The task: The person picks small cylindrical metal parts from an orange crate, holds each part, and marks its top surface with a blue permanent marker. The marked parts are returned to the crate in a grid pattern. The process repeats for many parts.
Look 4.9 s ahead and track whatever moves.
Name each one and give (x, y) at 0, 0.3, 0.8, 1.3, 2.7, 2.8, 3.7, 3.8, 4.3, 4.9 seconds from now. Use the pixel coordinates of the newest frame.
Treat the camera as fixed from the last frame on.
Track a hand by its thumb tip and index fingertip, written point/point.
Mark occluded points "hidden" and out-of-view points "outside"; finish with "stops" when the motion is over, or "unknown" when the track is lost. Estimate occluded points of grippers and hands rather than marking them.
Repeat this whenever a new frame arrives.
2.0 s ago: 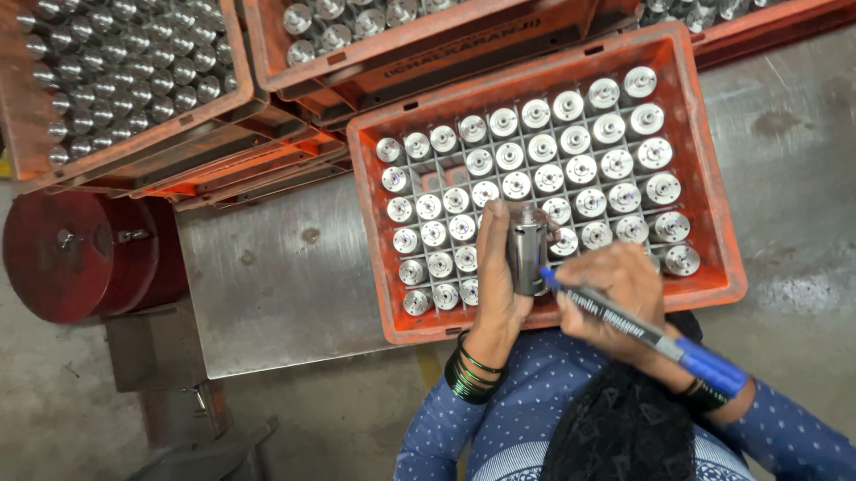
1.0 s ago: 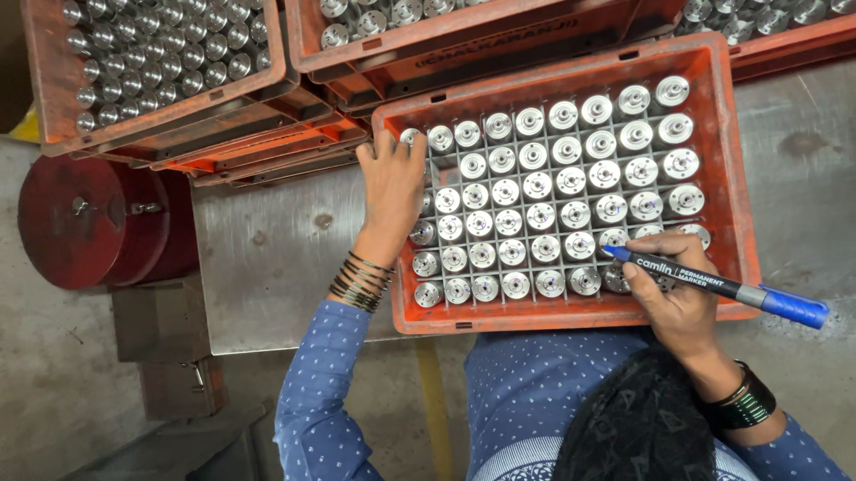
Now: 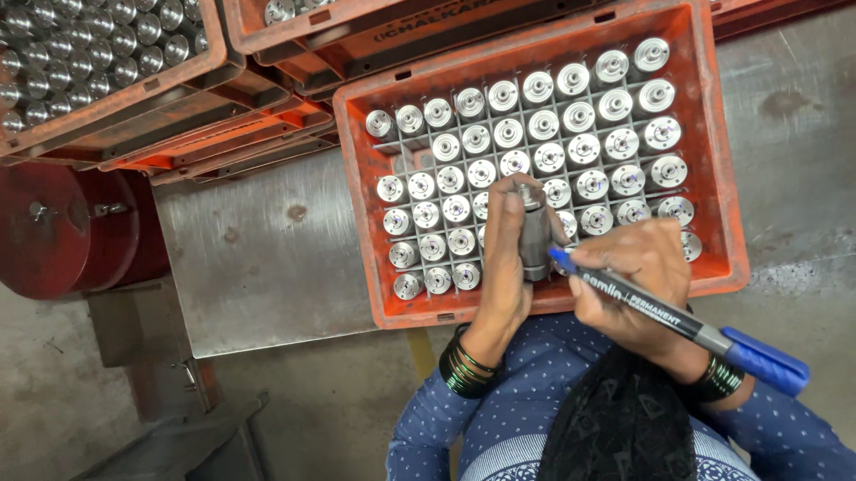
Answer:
blue permanent marker: (675, 319) (642, 337) (675, 321) (705, 277) (703, 281) (699, 304) (649, 350) (677, 332) (703, 302) (673, 285)
cylindrical metal part: (534, 237) (533, 236) (538, 239) (415, 157) stops
cylindrical metal part: (391, 188) (391, 188) (391, 188) (391, 188) (451, 218) (490, 222) (524, 241) (530, 237) (430, 199) (381, 164)
left hand: (511, 198)/(537, 189) (523, 196)/(533, 190) (509, 189)/(538, 197) (426, 164)/(385, 138) (412, 179)/(458, 166) (457, 179)/(498, 176) (502, 193)/(526, 193) (500, 186)/(527, 191) (431, 194)/(393, 173) (397, 176)/(379, 145)
right hand: (576, 267)/(590, 257) (562, 274)/(576, 267) (580, 266)/(593, 260) (611, 249)/(634, 232) (610, 261)/(634, 241) (599, 277)/(622, 258) (564, 283)/(579, 276) (570, 277)/(588, 267) (595, 261)/(621, 248) (585, 261)/(608, 245)

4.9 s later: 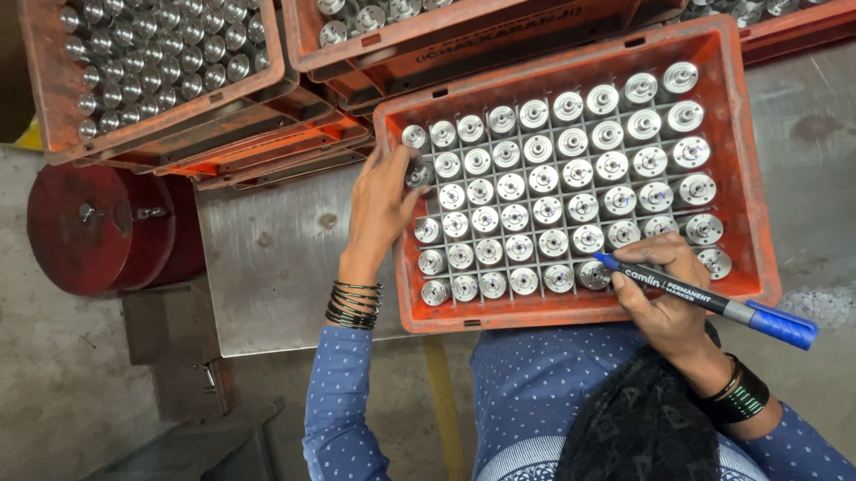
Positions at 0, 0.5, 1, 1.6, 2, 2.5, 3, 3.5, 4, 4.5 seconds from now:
blue permanent marker: (704, 297) (707, 295) (718, 296) (735, 318) (726, 316) (682, 338) (693, 327) (736, 305) (744, 291) (740, 289)
cylindrical metal part: (451, 196) (452, 194) (508, 225) (544, 229) (536, 242) (547, 253) (545, 244) (443, 203) (421, 202) (423, 202)
cylindrical metal part: (480, 191) (480, 191) (480, 191) (480, 191) (480, 191) (480, 191) (480, 191) (480, 191) (480, 191) (506, 205)
left hand: (431, 185)/(416, 155) (471, 205)/(449, 166) (474, 175)/(516, 169) (518, 187)/(537, 188) (495, 191)/(550, 198) (532, 210)/(547, 204) (510, 196)/(545, 205) (444, 197)/(410, 177) (412, 218)/(425, 187) (499, 205)/(485, 160)
right hand: (614, 272)/(637, 256) (616, 271)/(639, 255) (621, 274)/(644, 256) (621, 280)/(647, 263) (616, 285)/(638, 264) (588, 275)/(601, 267) (589, 279)/(607, 270) (635, 264)/(664, 248) (646, 258)/(676, 246) (643, 260)/(673, 244)

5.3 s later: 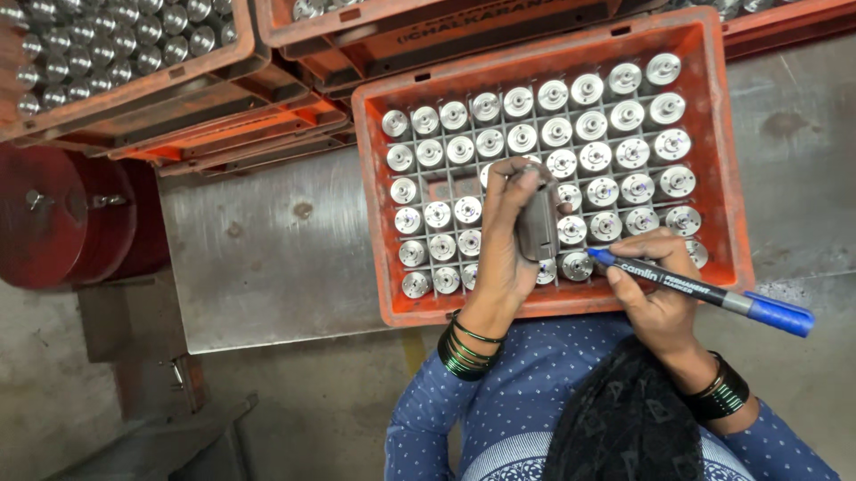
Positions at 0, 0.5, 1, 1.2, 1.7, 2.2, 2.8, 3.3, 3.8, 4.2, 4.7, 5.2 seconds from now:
blue permanent marker: (698, 289) (706, 292) (686, 311) (703, 298) (679, 284) (718, 275) (723, 274) (719, 264) (659, 308) (669, 306) (658, 305) (702, 293)
cylindrical metal part: (538, 220) (542, 236) (548, 244) (548, 242) (544, 235) (425, 188) hidden hidden (434, 182) stops
cylindrical metal part: (488, 175) (488, 175) (488, 175) (488, 175) (488, 175) (488, 175) (496, 177) (465, 202) (538, 230) (539, 232) (524, 218) (483, 176)
left hand: (523, 181)/(529, 171) (511, 177)/(558, 189) (522, 197)/(546, 208) (516, 192)/(555, 200) (514, 186)/(552, 193) (448, 198)/(423, 169) (475, 184)/(512, 153) (436, 165)/(460, 146) (534, 197)/(532, 185) (520, 190)/(538, 189) (517, 177)/(514, 170) (489, 190)/(486, 159)
right hand: (610, 267)/(632, 253) (613, 268)/(633, 252) (586, 267)/(606, 254) (593, 262)/(617, 246) (587, 254)/(606, 240) (623, 248)/(651, 232) (628, 247)/(652, 231) (625, 244)/(647, 227) (574, 256)/(590, 246) (578, 257)/(595, 246) (570, 266)/(588, 251) (615, 259)/(642, 245)

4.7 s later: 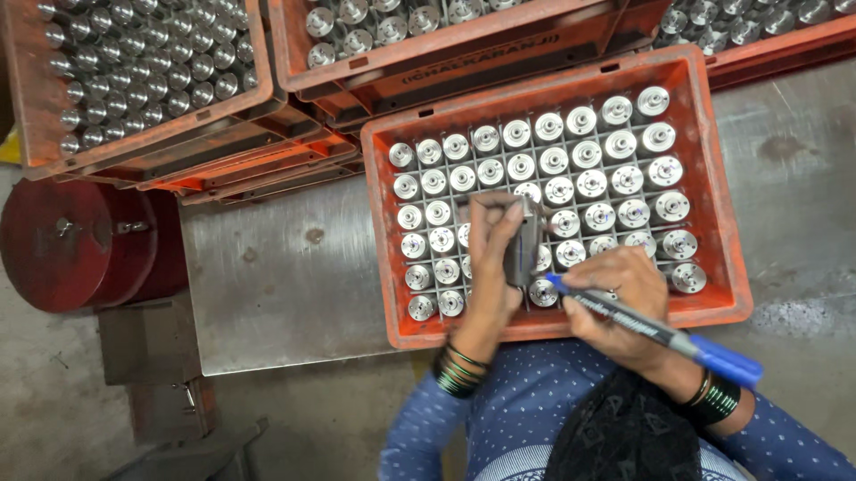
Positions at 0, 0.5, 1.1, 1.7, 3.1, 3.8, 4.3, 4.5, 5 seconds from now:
blue permanent marker: (653, 329) (699, 317) (710, 314) (696, 320) (697, 298) (557, 197) (563, 177) (537, 197) (563, 197)
cylindrical metal part: (523, 244) (483, 206) hidden hidden hidden hidden hidden hidden hidden
cylindrical metal part: (528, 194) (528, 194) (514, 216) (498, 239) (519, 198) (477, 192) (465, 194) (464, 204) (493, 205)
cylindrical metal part: (559, 190) (559, 190) (559, 190) (559, 190) (559, 190) (513, 187) (515, 177) (504, 189) (522, 209)
left hand: (515, 207)/(513, 200) (490, 218)/(486, 189) (504, 214)/(550, 180) (471, 203)/(501, 194) (535, 207)/(518, 177) (510, 206)/(489, 164) (475, 211)/(468, 173) (462, 211)/(450, 181) (482, 216)/(471, 216)
right hand: (567, 291)/(584, 277) (614, 284)/(639, 270) (623, 282)/(645, 269) (603, 289)/(623, 274) (620, 256)/(643, 240) (517, 209)/(542, 172) (517, 190)/(551, 150) (505, 211)/(521, 174) (540, 207)/(555, 169)

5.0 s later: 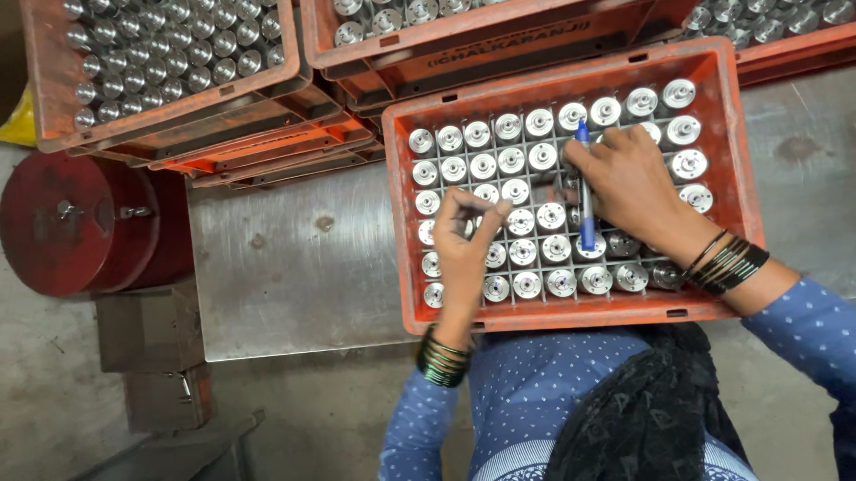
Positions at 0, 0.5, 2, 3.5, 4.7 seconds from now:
blue permanent marker: (584, 187) (748, 284) (685, 337) (688, 243) (709, 338)
cylindrical metal part: (542, 198) (564, 220) (557, 259) hidden (550, 186)
cylindrical metal part: (614, 174) (614, 174) (614, 174) (590, 196) (571, 243)
left hand: (505, 202)/(493, 202) (531, 181)/(575, 179) (532, 215)/(565, 210) (529, 180)/(569, 169) (544, 193)/(571, 196)
right hand: (560, 197)/(578, 159) (655, 294)/(670, 234) (596, 286)/(618, 273) (609, 258)/(666, 210) (607, 280)/(625, 269)

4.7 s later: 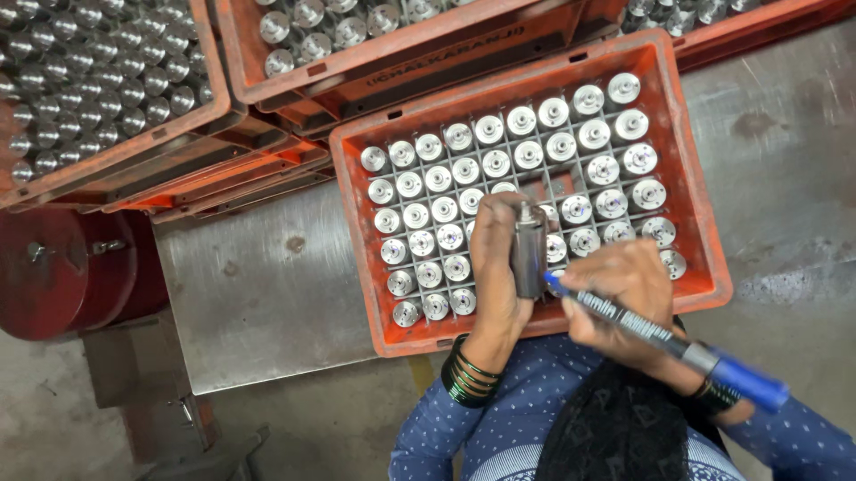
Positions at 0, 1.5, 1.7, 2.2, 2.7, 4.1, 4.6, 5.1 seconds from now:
blue permanent marker: (665, 339) (653, 307) (691, 297) (688, 314) (672, 321) (814, 266) (709, 344) (643, 394)
cylindrical metal part: (528, 251) hidden hidden (531, 186) stops
cylindrical metal part: (602, 170) (540, 221) (543, 231) (546, 244) (549, 241) hidden (562, 181) (562, 181)
cylindrical metal part: (639, 159) (639, 159) (639, 159) (639, 159) (639, 159) (618, 198) (578, 259) (523, 290)
left hand: (495, 205)/(524, 203) (514, 178)/(546, 175) (516, 191)/(544, 190) (518, 192)/(552, 198) (521, 190)/(549, 197) (578, 166)/(618, 164) (562, 221)/(584, 215) (500, 241)/(530, 245)
right hand: (565, 286)/(579, 277) (582, 283)/(613, 232) (580, 261)/(602, 237) (580, 266)/(601, 253) (581, 271)/(597, 259) (713, 256)/(756, 187) (607, 293)/(630, 281) (552, 331)/(571, 327)

